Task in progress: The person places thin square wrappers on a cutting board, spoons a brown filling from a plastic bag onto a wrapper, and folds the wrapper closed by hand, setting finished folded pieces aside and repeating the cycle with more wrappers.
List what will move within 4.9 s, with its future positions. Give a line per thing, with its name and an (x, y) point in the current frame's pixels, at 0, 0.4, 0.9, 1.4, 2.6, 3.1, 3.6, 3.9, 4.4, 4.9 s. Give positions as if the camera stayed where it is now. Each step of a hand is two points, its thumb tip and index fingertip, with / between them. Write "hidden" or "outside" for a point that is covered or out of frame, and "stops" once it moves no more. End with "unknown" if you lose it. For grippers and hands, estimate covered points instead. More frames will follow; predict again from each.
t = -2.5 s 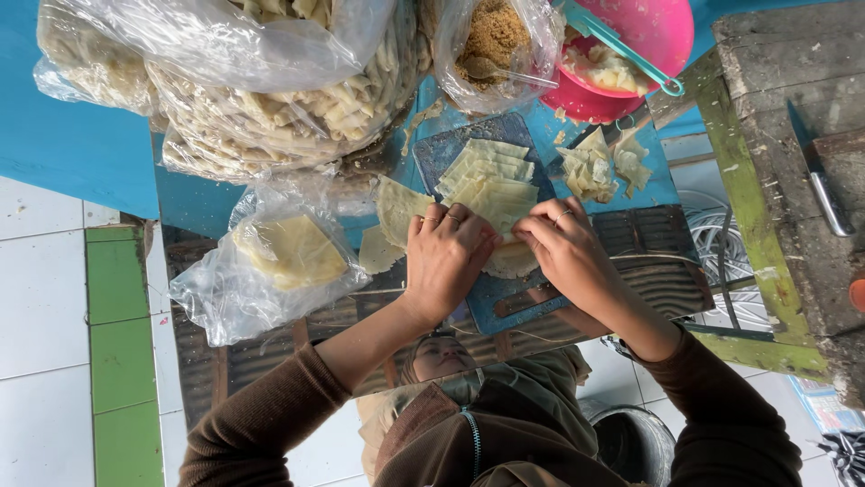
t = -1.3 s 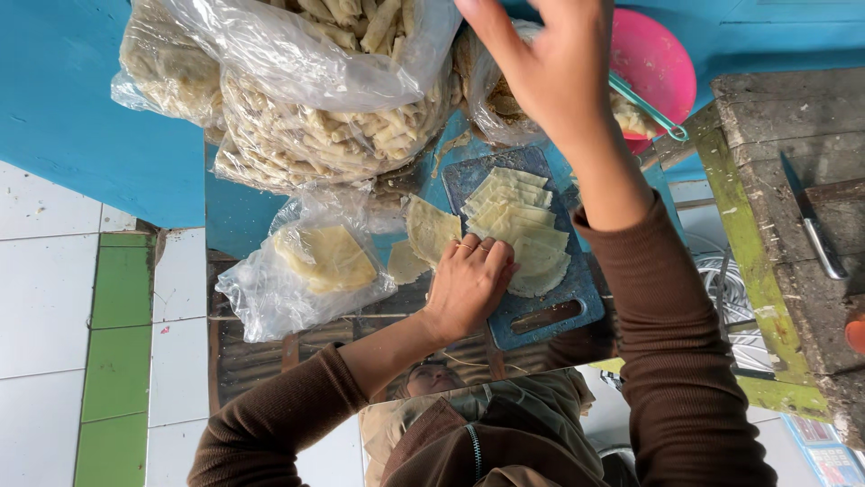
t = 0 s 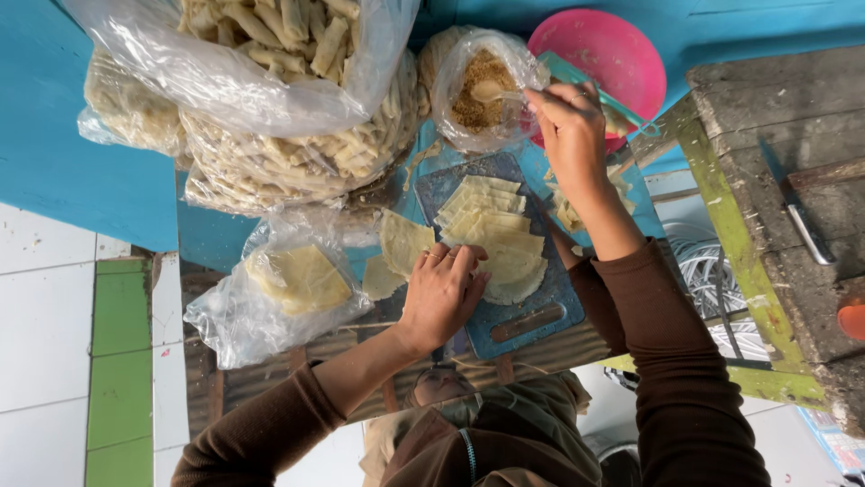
clear plastic spoon: (508, 93) (502, 104) (511, 93) (539, 263) (511, 121) stops
thin pastry wrapper: (514, 271) (514, 271) (514, 271) (514, 271) (515, 274) (515, 277) (512, 279) (507, 277) (496, 276) (500, 283)
left hand: (486, 275)/(482, 258) (485, 274)/(481, 259) (486, 273)/(482, 253) (480, 273)/(481, 250) (480, 278)/(485, 251) (489, 278)/(487, 248) (493, 288)/(488, 263) (490, 293)/(492, 265) (488, 296)/(492, 265) (475, 316)/(489, 290)
right hand: (539, 108)/(528, 88) (514, 112)/(511, 100) (538, 102)/(536, 87) (583, 271)/(576, 257) (529, 160)/(531, 133) (536, 269)/(550, 260) (536, 270)/(553, 260) (527, 277)/(539, 254) (513, 299)/(506, 270) (528, 305)/(505, 267)

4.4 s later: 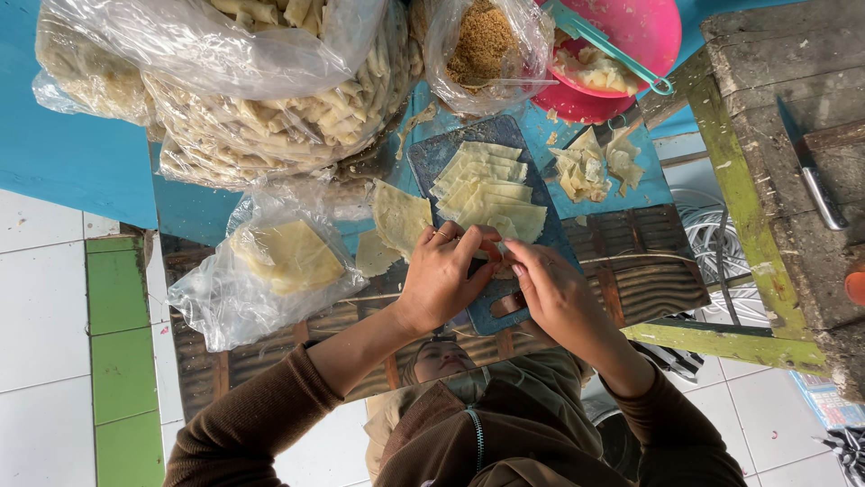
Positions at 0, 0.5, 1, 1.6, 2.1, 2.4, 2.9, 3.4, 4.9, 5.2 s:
thin pastry wrapper: (500, 249) (503, 257) (494, 252) (495, 244) (496, 246) (495, 246) (499, 241) (498, 239) (591, 20) hidden
left hand: (491, 269)/(495, 238) (478, 290)/(492, 263) (488, 249)/(485, 243) (483, 250)/(485, 243) (490, 248)/(485, 242) (488, 250)/(486, 242) (490, 238)/(474, 227) (487, 238)/(483, 232) (488, 233)/(473, 226) (494, 234)/(484, 225)
right hand: (517, 272)/(509, 242) (533, 277)/(508, 239) (511, 267)/(504, 236) (509, 243)/(508, 234) (510, 251)/(503, 240) (514, 248)/(505, 237) (511, 233)/(512, 223) (521, 233)/(514, 222) (611, 40)/(627, 35) outside

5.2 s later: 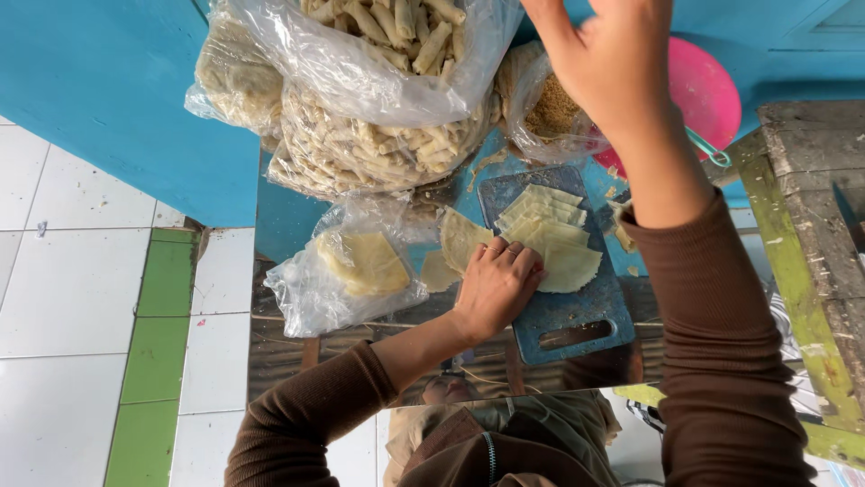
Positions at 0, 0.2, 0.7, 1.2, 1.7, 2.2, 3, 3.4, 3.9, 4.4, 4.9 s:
clear plastic spoon: (573, 140) (573, 140) (561, 132) (559, 122) (569, 122) (584, 267) (581, 278) (596, 262) (572, 128) stops
left hand: (542, 276)/(533, 267) (543, 274)/(537, 265) (536, 272)/(531, 260) (540, 288)/(533, 257) (532, 280)/(530, 256) (539, 291)/(537, 254) (546, 292)/(540, 253) (545, 290)/(541, 254) (549, 297)/(551, 260) (543, 302)/(550, 266) (543, 302)/(549, 282)
right hand: outside/(569, 3) (568, 100)/(577, 92) (574, 136)/(569, 118) (561, 122)/(556, 108) (582, 124)/(579, 111) (612, 279)/(605, 263) (609, 288)/(604, 272) (626, 270)/(618, 257) (592, 202)/(598, 199) (583, 266)/(585, 244) (580, 265)/(583, 256)

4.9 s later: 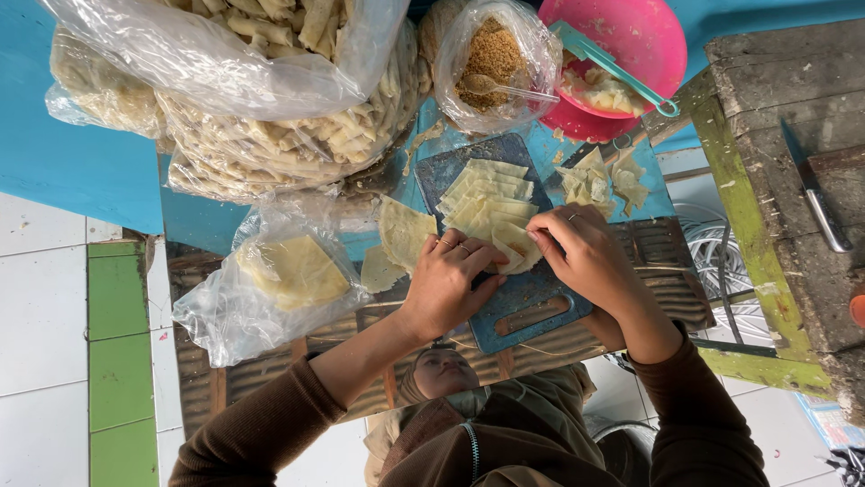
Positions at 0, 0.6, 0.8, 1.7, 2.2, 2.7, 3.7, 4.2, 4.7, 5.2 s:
thin pastry wrapper: (514, 250) (508, 256) (506, 258) (501, 253) (497, 242) (497, 237) (491, 220) (503, 208) hidden hidden
left hand: (499, 282)/(502, 260) (496, 265)/(495, 257) (497, 254)/(492, 250) (494, 261)/(490, 250) (492, 242)/(481, 236) (491, 237)/(475, 231) (484, 251)/(461, 237) (486, 251)/(468, 243) (493, 248)/(481, 237) (492, 239)/(485, 221)
right hand: (534, 237)/(536, 228) (523, 270)/(517, 254) (519, 259)/(514, 248) (515, 251)/(513, 239) (509, 242)/(509, 231) (508, 235)/(512, 225) (529, 231)/(502, 209) (525, 203)/(520, 184) outside (521, 82)/(518, 65)

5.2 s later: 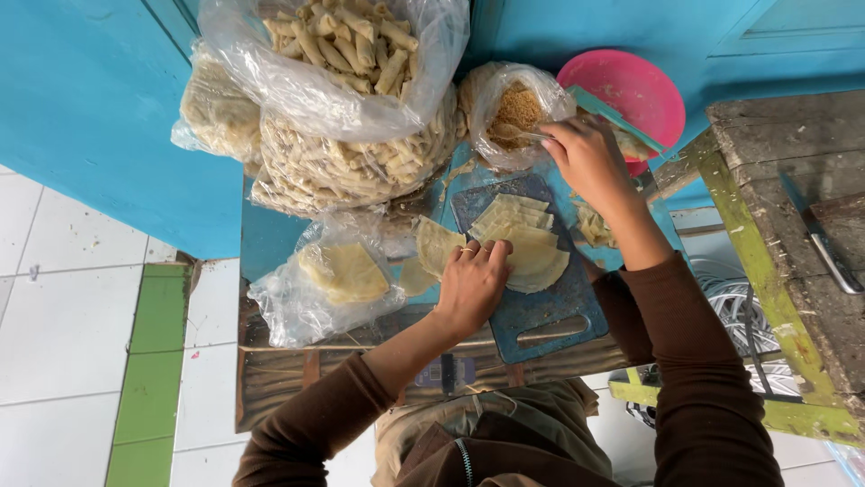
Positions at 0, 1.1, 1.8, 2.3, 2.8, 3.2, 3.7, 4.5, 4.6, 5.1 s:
clear plastic spoon: (528, 135) (544, 148) (547, 270) (540, 144) stops
left hand: (512, 268)/(506, 250) (522, 281)/(504, 243) (519, 287)/(502, 244) (516, 294)/(511, 254) (520, 305)/(523, 287) (516, 301)/(523, 286) (517, 294)/(507, 267) (503, 304)/(508, 289) (502, 301)/(510, 285) (522, 287)/(508, 283)
right hand: (540, 134)/(538, 120) (571, 160)/(567, 148) (597, 280)/(586, 266) (545, 150)/(549, 126) (547, 269)/(558, 258) (543, 276)/(537, 266) (539, 292)/(532, 271) (543, 288)/(525, 264) (541, 285)/(527, 263) (537, 277)/(534, 264)

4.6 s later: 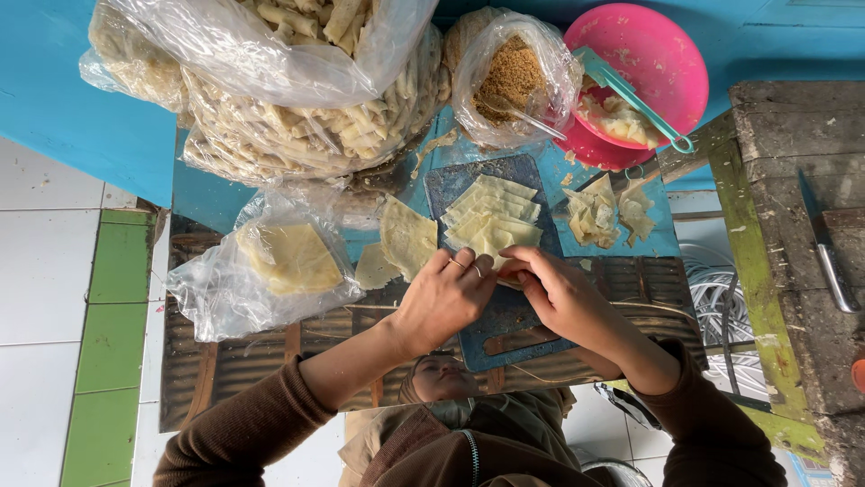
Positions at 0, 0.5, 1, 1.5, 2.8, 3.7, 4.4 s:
clear plastic spoon: (532, 120) (532, 120) (532, 120) (532, 120) (532, 120) hidden (526, 103)
thin pastry wrapper: (503, 271) (500, 267) (505, 270) (502, 260) (495, 240) hidden hidden
left hand: (475, 290)/(484, 273) (497, 278)/(482, 271) (494, 280)/(490, 267) (492, 260)/(482, 252) (488, 244)/(473, 226) (487, 240)/(470, 228) (482, 241)/(477, 221)
right hand: (518, 277)/(505, 252) (515, 267)/(512, 253) (515, 277)/(517, 261) (513, 258)/(519, 251) (522, 240)/(504, 227) unknown

